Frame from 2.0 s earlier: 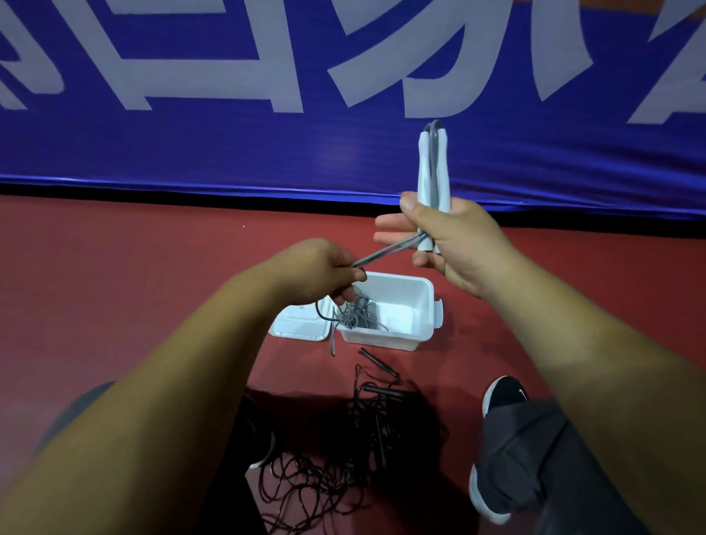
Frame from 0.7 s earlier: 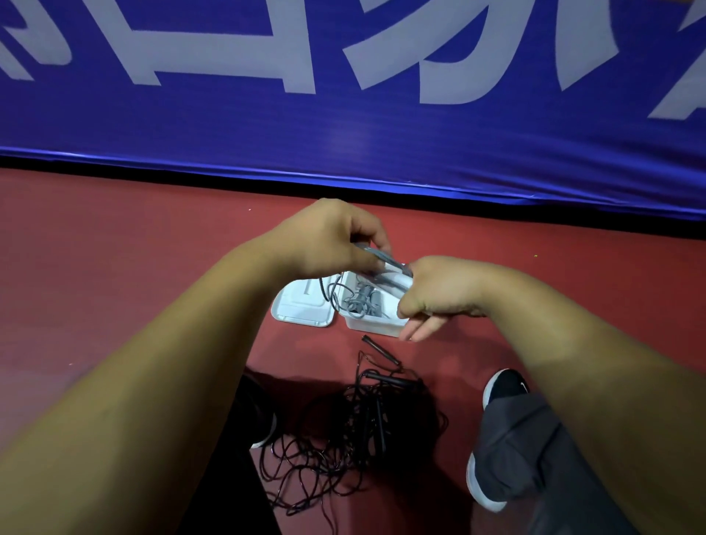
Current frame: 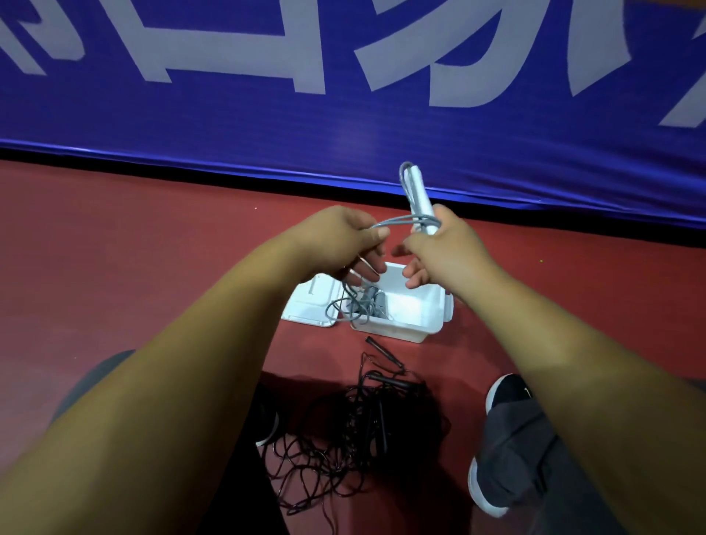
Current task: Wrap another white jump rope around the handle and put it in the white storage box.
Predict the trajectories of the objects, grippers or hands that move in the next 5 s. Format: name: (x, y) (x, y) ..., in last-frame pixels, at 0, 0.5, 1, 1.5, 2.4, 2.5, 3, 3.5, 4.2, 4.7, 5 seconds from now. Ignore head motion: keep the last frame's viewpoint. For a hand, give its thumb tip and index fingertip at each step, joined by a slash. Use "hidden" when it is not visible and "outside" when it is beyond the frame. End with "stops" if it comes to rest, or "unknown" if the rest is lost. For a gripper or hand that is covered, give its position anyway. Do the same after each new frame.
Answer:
white-handled jump rope with gray cord: (422, 214) (431, 205) (401, 225) (396, 221) (413, 220) (416, 212) (417, 210) (402, 236) (372, 303) (382, 286) (399, 258)
left hand: (382, 232)/(378, 254) (381, 219)/(390, 231) (411, 202)/(394, 224) (397, 201)/(388, 213) (361, 269)/(372, 270) (362, 278)/(366, 275) (369, 277)/(362, 280) (374, 255)/(370, 262) (392, 263)/(394, 257) (382, 264)/(387, 255) (374, 260)/(389, 255)
right hand: (411, 246)/(410, 229) (415, 232)/(415, 221) (396, 253)/(397, 239) (388, 252)/(394, 241) (407, 254)/(413, 236) (401, 234)/(411, 228) (415, 225)/(414, 225) (420, 262)/(411, 260) (391, 339)/(376, 340) (392, 313)/(381, 313) (405, 280)/(395, 277)

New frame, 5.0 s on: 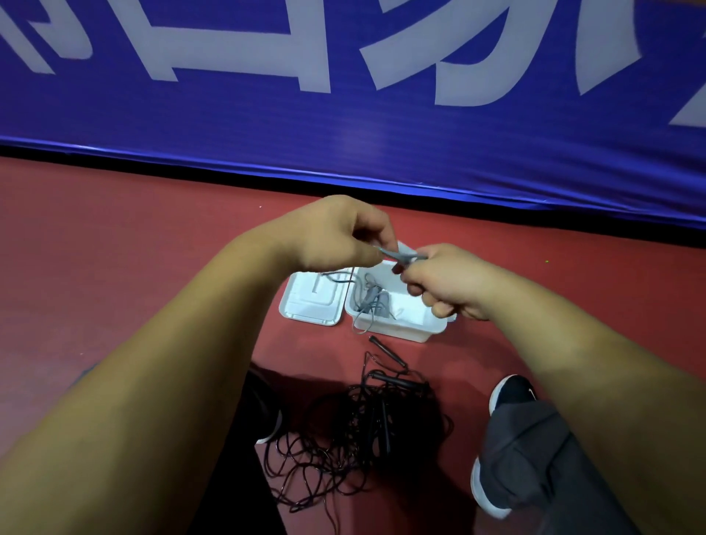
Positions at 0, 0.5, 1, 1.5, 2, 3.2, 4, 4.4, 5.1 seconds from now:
white-handled jump rope with gray cord: (404, 257) (407, 217) (420, 199) (431, 193) (400, 218) (388, 270) (407, 226) (408, 216) (385, 234)
left hand: (378, 259)/(393, 254) (346, 247)/(349, 259) (359, 210)/(357, 223) (370, 224)/(387, 234) (361, 270)/(366, 272) (372, 262)/(392, 257) (380, 240)/(372, 249) (358, 270)/(371, 262) (361, 267)/(350, 273)
right hand: (409, 279)/(399, 277) (394, 243)/(391, 235) (437, 166)/(392, 205) (422, 192)/(427, 207) (400, 238)/(408, 239) (399, 292)/(388, 284) (413, 191)/(386, 231) (406, 218)/(404, 227) (384, 252)/(396, 255)

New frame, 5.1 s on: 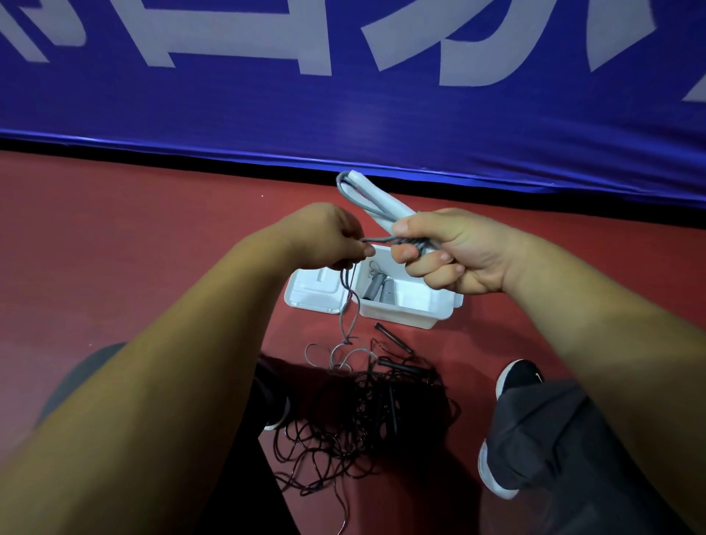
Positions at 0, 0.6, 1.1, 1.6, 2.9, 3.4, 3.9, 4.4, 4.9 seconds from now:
white-handled jump rope with gray cord: (393, 216) (385, 300) (400, 253) (402, 226) (411, 201) (393, 217) (385, 261) (392, 286) (405, 262)
left hand: (368, 252)/(356, 258) (381, 266)/(390, 257) (373, 268)/(386, 255) (373, 269)/(373, 271) (365, 261)/(374, 251) (360, 265)/(356, 261) (358, 244)/(370, 238) (377, 252)/(381, 247) (345, 275)/(352, 276)
right hand: (393, 235)/(405, 238) (404, 323)/(410, 317) (407, 268)/(404, 268) (397, 245)/(398, 245) (409, 197)/(407, 210) (393, 222)/(401, 230) (393, 272)/(410, 290) (389, 290)/(391, 300) (393, 251)/(399, 270)

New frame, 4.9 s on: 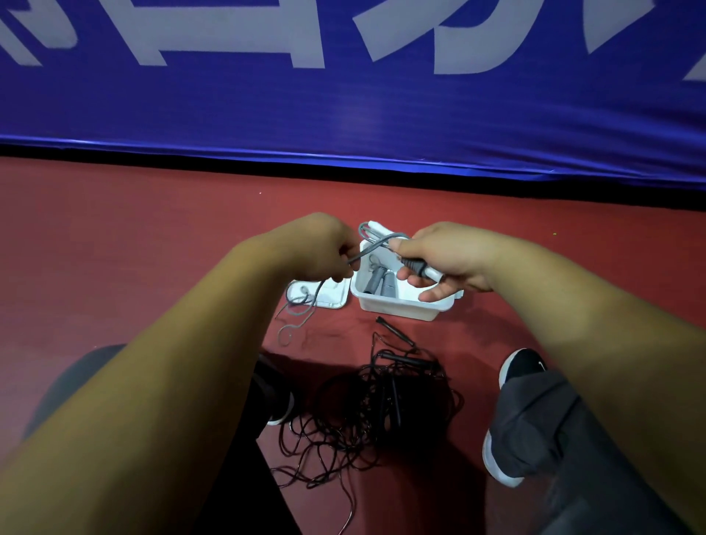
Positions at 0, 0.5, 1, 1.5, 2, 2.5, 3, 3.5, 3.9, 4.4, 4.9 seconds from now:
white-handled jump rope with gray cord: (402, 254) (417, 212) (420, 204) (397, 211) (390, 242) (392, 288) (403, 247) (397, 229) (417, 210) (419, 208) (429, 201)
left hand: (342, 269)/(349, 269) (376, 214)/(369, 228) (380, 253)/(378, 247) (371, 264)/(372, 261) (349, 245)/(358, 249) (379, 238)/(390, 237) (365, 241)/(392, 233) (362, 246)/(349, 257) (386, 225)/(388, 222) (378, 249)/(372, 254) (385, 177)/(389, 202)
right hand: (389, 243)/(396, 262) (415, 175)/(409, 220) (417, 192)/(417, 211) (388, 200)/(392, 220) (386, 238)/(382, 258) (382, 285)/(387, 310) (391, 242)/(399, 259) (382, 211)/(391, 234) (416, 170)/(406, 214) (411, 188)/(413, 213) (422, 177)/(421, 205)

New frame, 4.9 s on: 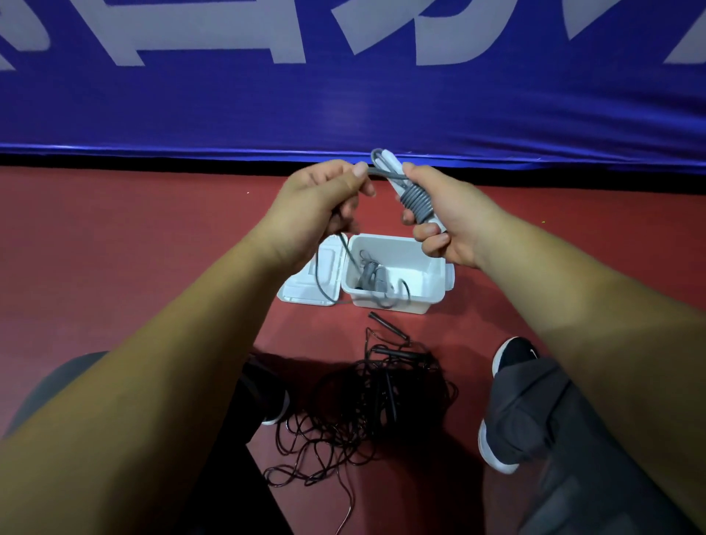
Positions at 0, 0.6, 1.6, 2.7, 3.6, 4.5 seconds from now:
white-handled jump rope with gray cord: (410, 194) (408, 190) (390, 261) (407, 212) (420, 210) (396, 252)
left hand: (364, 171)/(369, 196) (357, 236)/(369, 235) (361, 222)/(375, 215) (375, 219)/(375, 232) (367, 224)/(389, 231) (336, 241)/(350, 250)
right hand: (403, 170)/(404, 198) (399, 172)/(403, 195) (368, 236)/(368, 275) (398, 188)/(393, 213) (405, 189)/(405, 212) (373, 230)/(375, 273)

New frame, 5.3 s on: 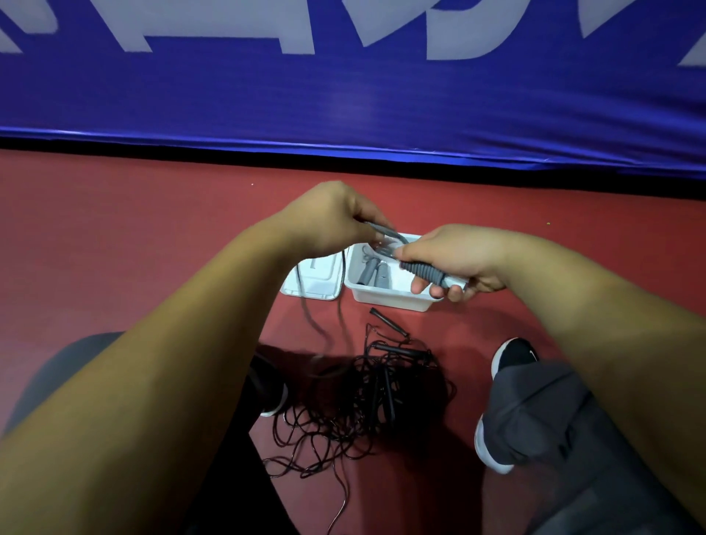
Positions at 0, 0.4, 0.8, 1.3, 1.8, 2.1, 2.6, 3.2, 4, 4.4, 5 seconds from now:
white-handled jump rope with gray cord: (417, 266) (422, 245) (427, 222) (435, 209) (425, 216) (438, 198) (442, 194) (396, 268) (422, 256) (415, 245) (423, 217)
left hand: (376, 235)/(392, 228) (369, 251)/(368, 256) (379, 207)/(386, 216) (385, 229)/(399, 224) (366, 232)/(363, 251) (360, 208)/(369, 219) (362, 224)/(380, 237) (342, 240)/(362, 241) (367, 244)/(380, 242) (353, 261)/(357, 263) (377, 190)/(380, 219)
right hand: (394, 252)/(403, 267) (404, 222)/(409, 241) (420, 187)/(411, 217) (424, 171)/(418, 205) (409, 188)/(401, 223) (424, 169)/(412, 204) (426, 166)/(417, 197) (362, 244)/(370, 287) (397, 235)/(405, 250) (395, 229)/(397, 239) (417, 164)/(400, 211)

